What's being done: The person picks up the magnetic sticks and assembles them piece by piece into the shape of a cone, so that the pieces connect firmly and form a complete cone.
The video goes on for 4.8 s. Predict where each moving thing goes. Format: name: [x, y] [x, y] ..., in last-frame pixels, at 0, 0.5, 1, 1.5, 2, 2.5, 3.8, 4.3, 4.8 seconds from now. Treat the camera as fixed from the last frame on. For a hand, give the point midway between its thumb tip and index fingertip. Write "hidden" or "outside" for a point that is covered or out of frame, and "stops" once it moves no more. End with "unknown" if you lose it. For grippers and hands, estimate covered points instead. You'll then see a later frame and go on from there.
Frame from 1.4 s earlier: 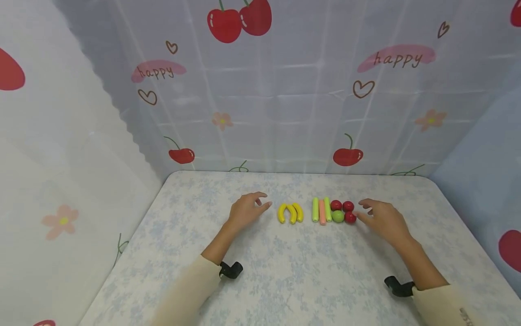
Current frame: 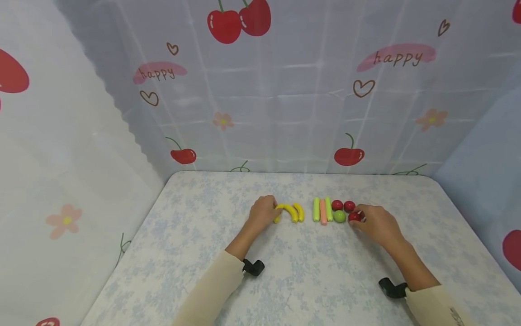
yellow curved magnetic stick: [278, 212] [277, 211] [275, 211] [272, 208] [273, 217] [277, 225] [284, 253] stops
red magnetic ball: [354, 217] [353, 216] [348, 216] [343, 216] [328, 219] [302, 222] [292, 234] stops
left hand: [281, 210] [283, 208] [284, 210] [282, 208] [283, 209] [286, 231] [291, 245] stops
right hand: [355, 221] [354, 219] [349, 217] [345, 219] [329, 223] [304, 224] [294, 235] [302, 221] [291, 211]

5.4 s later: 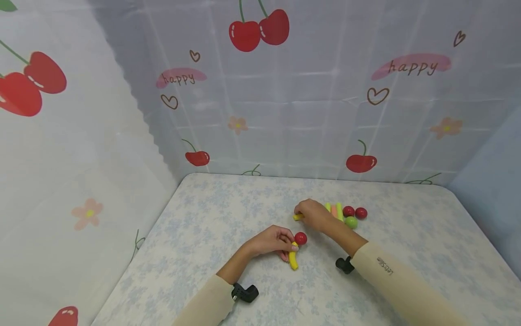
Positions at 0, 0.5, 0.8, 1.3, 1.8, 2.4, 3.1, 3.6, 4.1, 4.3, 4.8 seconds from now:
yellow curved magnetic stick: [292, 257] [292, 257] [293, 258] [293, 254] [293, 250] [294, 251] [295, 260] [298, 263] [302, 271] stops
yellow curved magnetic stick: [300, 216] [299, 215] [303, 216] [315, 221] [315, 227] [312, 231] [309, 235] [309, 235] [305, 240] stops
red magnetic ball: [300, 238] [300, 238] [300, 238] [299, 234] [297, 231] [298, 232] [296, 239] [295, 242] [292, 253] stops
left hand: [298, 249] [298, 250] [298, 249] [298, 245] [298, 242] [299, 243] [300, 238] [300, 239] [301, 243] stops
right hand: [300, 219] [299, 217] [304, 218] [313, 223] [313, 229] [312, 233] [309, 236] [311, 236] [307, 240] [307, 242] [337, 219]

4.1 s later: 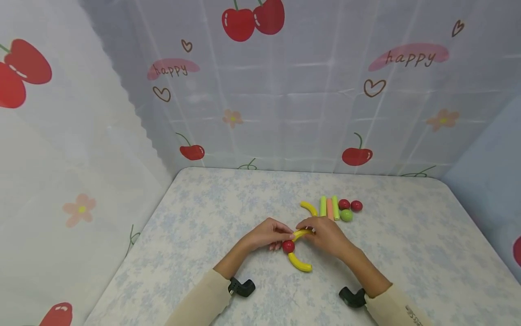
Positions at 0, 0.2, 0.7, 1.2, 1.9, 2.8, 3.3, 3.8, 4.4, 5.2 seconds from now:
yellow curved magnetic stick: [301, 234] [302, 234] [302, 234] [301, 233] [301, 233] [300, 232] [299, 230] [298, 232] [291, 239] [290, 240]
red magnetic ball: [288, 246] [289, 247] [289, 246] [289, 246] [289, 246] [289, 246] [289, 246] [289, 249] [286, 256] [286, 256]
green magnetic ball: [346, 216] [346, 216] [346, 216] [345, 215] [346, 217] [326, 218] [318, 229] [314, 230] [307, 234] [306, 235]
right hand: [302, 234] [303, 235] [332, 212] [347, 215] [347, 219] [327, 221] [319, 230] [315, 231] [308, 235] [312, 210]

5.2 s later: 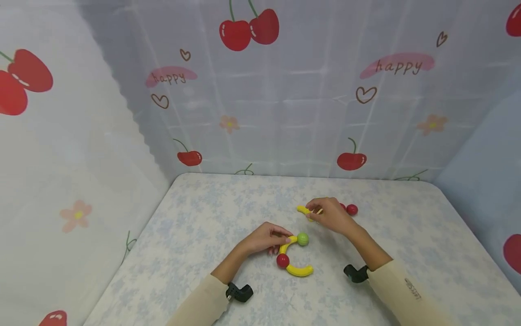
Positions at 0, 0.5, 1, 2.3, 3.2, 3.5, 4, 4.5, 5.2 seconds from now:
yellow curved magnetic stick: [300, 273] [300, 273] [300, 273] [300, 273] [307, 269] [316, 267] stops
yellow curved magnetic stick: [287, 244] [287, 243] [286, 243] [286, 243] [287, 246] [288, 254] [287, 257] [287, 257] [287, 261]
yellow curved magnetic stick: [306, 211] [303, 209] [300, 211] [321, 242] [316, 239] [311, 236] [304, 236] stops
red magnetic ball: [282, 261] [282, 261] [282, 261] [282, 261] [289, 264] [297, 269] [299, 273] stops
green magnetic ball: [303, 239] [303, 239] [303, 239] [303, 239] [300, 236] [298, 238] [293, 240] [293, 241] [291, 244]
left hand: [294, 239] [294, 239] [294, 240] [294, 238] [294, 235] [295, 236] [294, 235] [300, 229] [307, 237]
right hand: [309, 214] [303, 211] [301, 215] [315, 239] [311, 239] [308, 238] [303, 236] [328, 257] [322, 265]

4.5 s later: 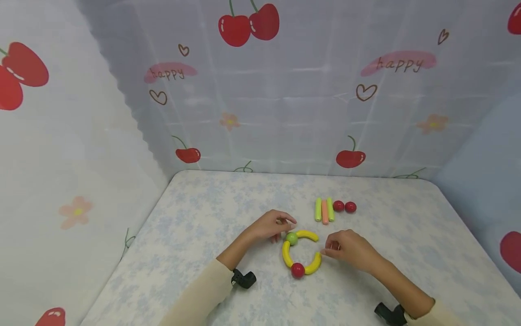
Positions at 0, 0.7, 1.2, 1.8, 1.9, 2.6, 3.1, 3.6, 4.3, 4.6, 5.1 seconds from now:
yellow curved magnetic stick: [315, 265] [316, 265] [321, 259] [322, 251] stops
yellow curved magnetic stick: [286, 254] [286, 258] [296, 270] [304, 274] stops
yellow curved magnetic stick: [308, 235] [306, 234] [294, 236] [290, 242] stops
red magnetic ball: [298, 270] [300, 272] [316, 273] [322, 268] stops
green magnetic ball: [291, 238] [290, 241] [288, 252] [289, 260] stops
red magnetic ball: [351, 207] [351, 207] [351, 207] [351, 207] [351, 207] [351, 207] [350, 206] [357, 206] [326, 215] [314, 226] [306, 235]
left hand: [298, 227] [306, 234] [300, 239] [296, 241] stops
right hand: [326, 254] [321, 263] [322, 255] [322, 250] [322, 249] [340, 207] [349, 206] [354, 207] [324, 217] [313, 227] [306, 236]

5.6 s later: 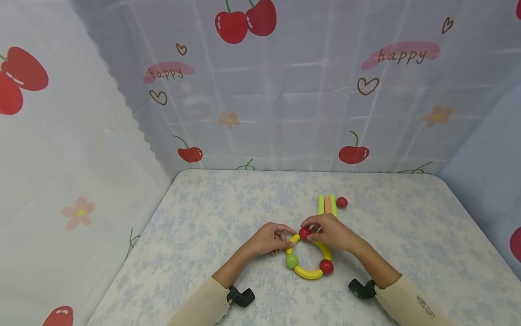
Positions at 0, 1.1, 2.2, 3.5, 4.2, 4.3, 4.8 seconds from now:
light green straight magnetic stick: [333, 206] [333, 206] [333, 206] [332, 206] [335, 216] [335, 217] [340, 217]
right hand: [306, 234] [323, 246] [322, 234] [339, 219] [342, 225] stops

